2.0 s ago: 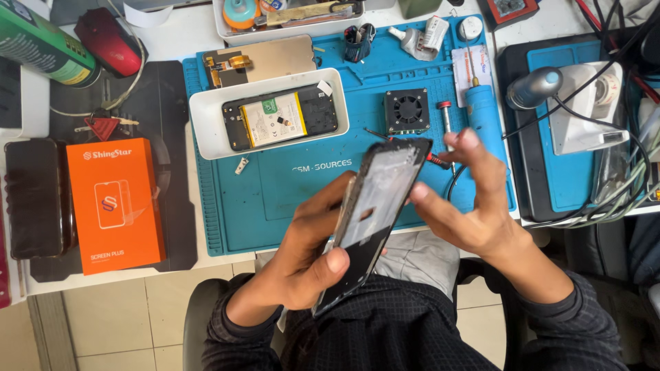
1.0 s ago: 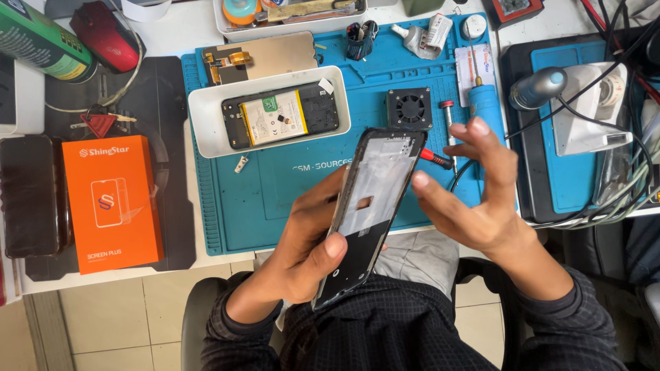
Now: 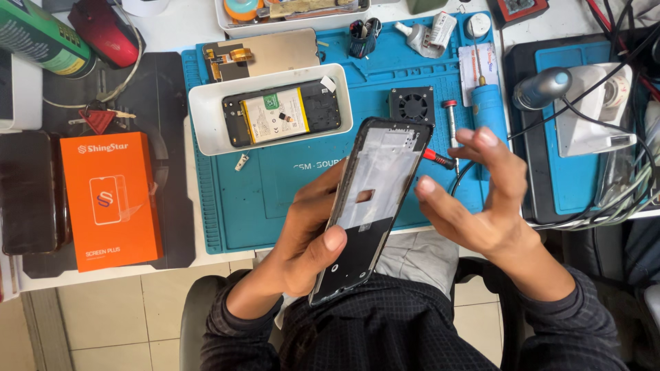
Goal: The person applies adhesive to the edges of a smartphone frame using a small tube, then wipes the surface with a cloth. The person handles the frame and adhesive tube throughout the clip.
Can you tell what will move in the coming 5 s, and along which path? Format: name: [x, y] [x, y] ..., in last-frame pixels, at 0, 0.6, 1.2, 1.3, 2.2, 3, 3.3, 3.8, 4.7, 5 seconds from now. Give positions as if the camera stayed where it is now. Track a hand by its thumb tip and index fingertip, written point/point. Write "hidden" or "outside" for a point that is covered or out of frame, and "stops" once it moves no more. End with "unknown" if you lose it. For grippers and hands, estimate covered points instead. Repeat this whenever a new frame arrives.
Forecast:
black and silver smartphone frame: [370, 208] [370, 200] [368, 195] [368, 193] [363, 183] [375, 185] [356, 175] [352, 174] [347, 185] [347, 193]
left hand: [339, 234]/[376, 193] [340, 224]/[379, 188] [337, 216]/[379, 183] [337, 214]/[378, 182] [331, 207]/[371, 172] [342, 206]/[390, 155] [319, 197]/[365, 160] [316, 193]/[352, 152] [316, 208]/[360, 180] [317, 220]/[359, 188]
right hand: [430, 177]/[419, 182] [425, 184]/[414, 190] [421, 211]/[442, 202] [401, 229]/[435, 201] [421, 256]/[479, 258] [425, 280]/[514, 283] [452, 242]/[557, 194] [454, 193]/[471, 177] [460, 174]/[474, 153] [468, 173]/[474, 169]

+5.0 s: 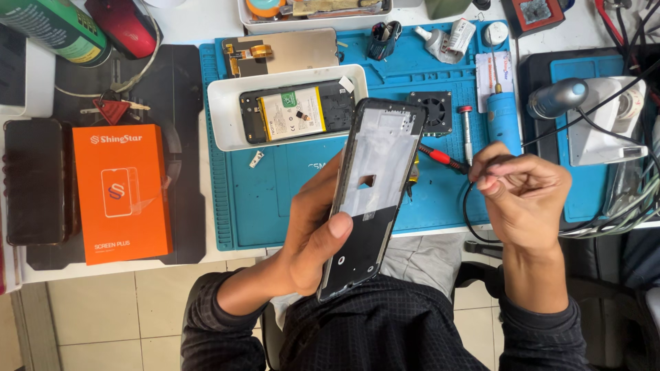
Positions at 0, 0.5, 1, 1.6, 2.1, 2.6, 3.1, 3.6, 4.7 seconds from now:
black and silver smartphone frame: [371, 196] [367, 204] [372, 202] [368, 195] [359, 185] [204, 139] [190, 131] [242, 129] [389, 173]
small white strip: [256, 159] [256, 159] [256, 159] [256, 159] [256, 159] hidden hidden hidden [423, 220]
left hand: [345, 222]/[381, 192] [344, 225]/[377, 195] [354, 223]/[387, 193] [346, 216]/[379, 180] [332, 207]/[369, 172] [154, 175]/[223, 126] [121, 158]/[187, 104] [202, 137]/[271, 116] [381, 164]/[400, 162]
right hand: [481, 181]/[488, 177] [477, 193]/[491, 181] [481, 165]/[480, 158] [461, 171]/[484, 179] [465, 160]/[464, 163] [359, 212]/[366, 212] [288, 190]/[277, 173] [311, 225]/[302, 209] [415, 220]/[431, 224]

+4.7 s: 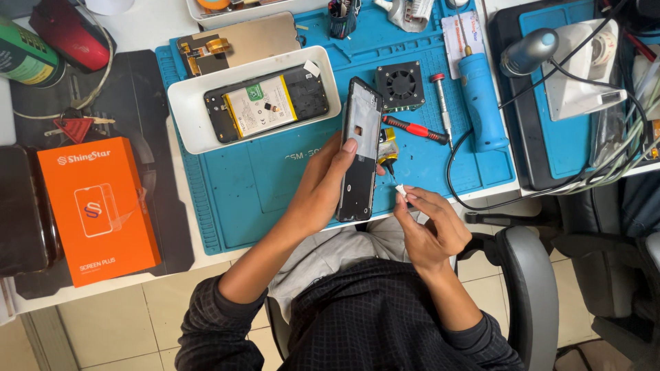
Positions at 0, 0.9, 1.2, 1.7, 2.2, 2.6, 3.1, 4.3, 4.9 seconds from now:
black and silver smartphone frame: [361, 149] [362, 149] [362, 150] [362, 152] [362, 157] [359, 153] [361, 155] [322, 168] [319, 163]
small white strip: [401, 192] [403, 188] [402, 188] [402, 184] [396, 178] [391, 173] [392, 169] [378, 163] [378, 163]
left hand: [350, 141]/[372, 137] [353, 141]/[371, 137] [357, 144]/[372, 133] [357, 145]/[372, 133] [354, 149]/[373, 143] [349, 145]/[368, 141] [353, 148]/[371, 146] [280, 188]/[337, 144] [268, 170]/[328, 146]
right hand: [397, 195]/[413, 196] [400, 193]/[415, 191] [397, 193]/[412, 190] [398, 186]/[410, 181] [392, 170]/[399, 175] [387, 175]/[403, 164] [387, 171]/[393, 170] [426, 146]/[424, 143] [369, 230]/[357, 163]

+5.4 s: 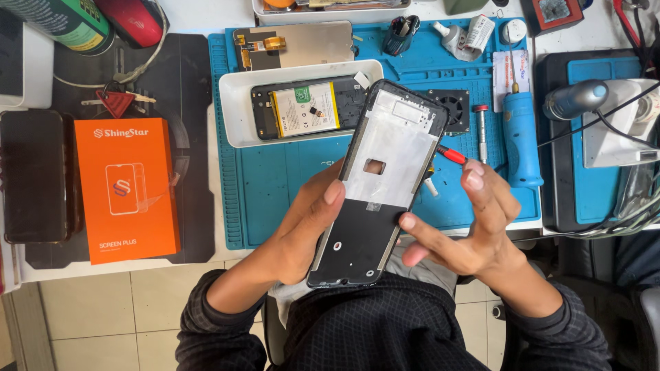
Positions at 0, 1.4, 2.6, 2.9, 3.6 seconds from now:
black and silver smartphone frame: [378, 183] [356, 162] [354, 161] [341, 153] [365, 169]
left hand: [336, 182]/[384, 162] [314, 157]/[370, 158] [310, 162]/[369, 149] [295, 157]/[361, 134] [321, 184]/[374, 139]
right hand: [398, 264]/[399, 214] [391, 302]/[383, 239] [398, 282]/[390, 217] [389, 302]/[378, 235] [401, 267]/[398, 193]

